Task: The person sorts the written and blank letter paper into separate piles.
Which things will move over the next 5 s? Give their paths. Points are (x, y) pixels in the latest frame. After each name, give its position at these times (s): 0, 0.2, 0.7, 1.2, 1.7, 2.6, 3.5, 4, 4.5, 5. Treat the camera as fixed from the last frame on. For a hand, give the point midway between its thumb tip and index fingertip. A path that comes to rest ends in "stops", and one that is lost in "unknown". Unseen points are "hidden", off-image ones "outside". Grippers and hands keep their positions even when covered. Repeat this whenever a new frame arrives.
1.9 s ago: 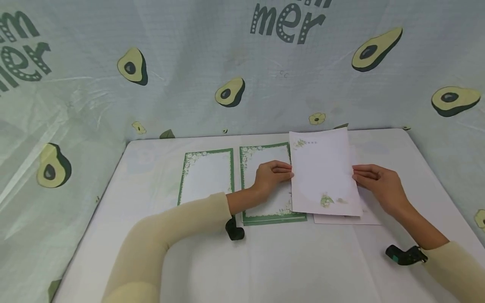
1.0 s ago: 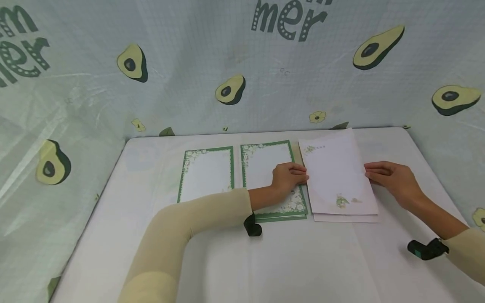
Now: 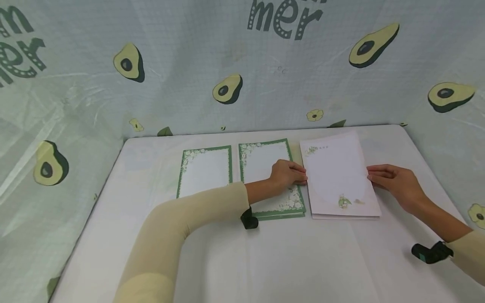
left hand: (304, 175) (303, 176) (303, 175) (266, 170) (231, 170) (233, 173) (235, 173) (236, 172) (239, 172) (241, 170)
right hand: (365, 173) (364, 175) (364, 176) (366, 169) (335, 168) (295, 175) (293, 174) (293, 173) (288, 171) (289, 171)

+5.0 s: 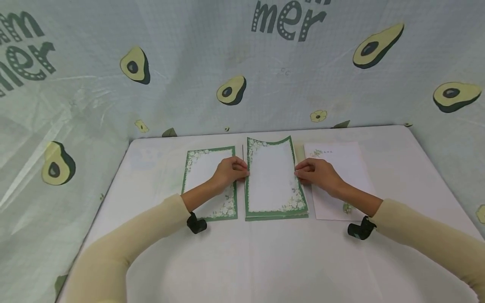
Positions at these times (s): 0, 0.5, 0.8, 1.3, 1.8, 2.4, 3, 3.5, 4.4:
green-bordered letter paper: (273, 177) (274, 177) (275, 177) (275, 175) (276, 173) (272, 170) (267, 170) stops
left hand: (245, 171) (246, 169) (247, 170) (247, 166) (246, 167) (241, 164) (236, 166) stops

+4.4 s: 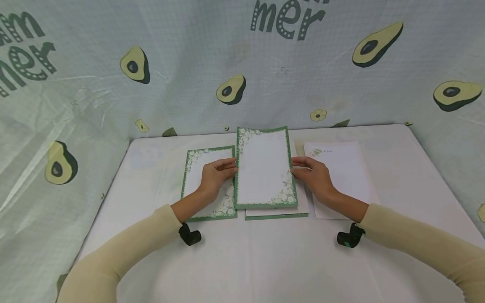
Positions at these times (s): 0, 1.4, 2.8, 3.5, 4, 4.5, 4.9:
green-bordered letter paper: (264, 168) (253, 169) (238, 171) (229, 172) (222, 175) (216, 178) (209, 179)
left hand: (234, 164) (224, 166) (209, 170) (199, 171) (192, 172) (187, 174) (181, 175)
right hand: (288, 164) (276, 165) (261, 167) (252, 167) (246, 170) (239, 178) (232, 177)

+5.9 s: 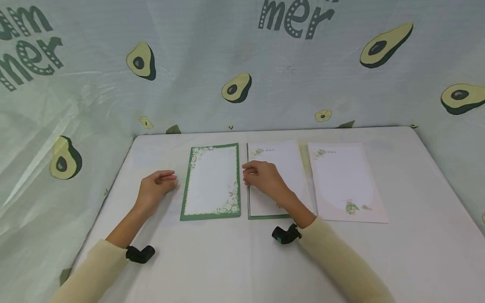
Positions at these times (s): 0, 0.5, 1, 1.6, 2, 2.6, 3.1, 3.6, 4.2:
left hand: (173, 177) (193, 173) (227, 175) (244, 175) (245, 172) stops
right hand: (240, 172) (280, 162) (303, 165) (302, 167) (301, 166) (294, 163) (295, 164) stops

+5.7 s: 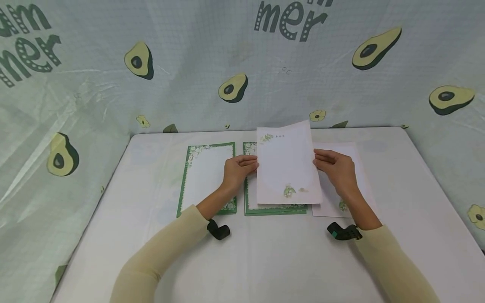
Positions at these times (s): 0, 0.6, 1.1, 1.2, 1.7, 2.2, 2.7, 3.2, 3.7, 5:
pale pink letter paper with floral print: (286, 165) (290, 164) (299, 165) (302, 165) (318, 167) (340, 171) (348, 172) (349, 175) (346, 173) (340, 178)
left hand: (255, 160) (257, 160) (266, 160) (269, 160) (284, 163) (306, 165) (315, 166) (316, 168) (312, 167) (306, 173)
right hand: (311, 155) (315, 155) (325, 157) (328, 158) (344, 159) (368, 164) (375, 166) (373, 168) (371, 167) (363, 171)

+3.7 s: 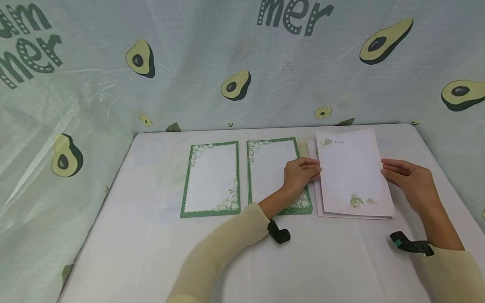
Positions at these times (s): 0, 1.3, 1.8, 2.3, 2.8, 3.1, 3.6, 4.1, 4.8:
left hand: (318, 166) (311, 172) (312, 172) (310, 170) (287, 163) (263, 166) (243, 170) stops
right hand: (379, 165) (371, 170) (373, 171) (374, 171) (360, 170) (339, 170) (318, 171) (306, 171) (303, 171)

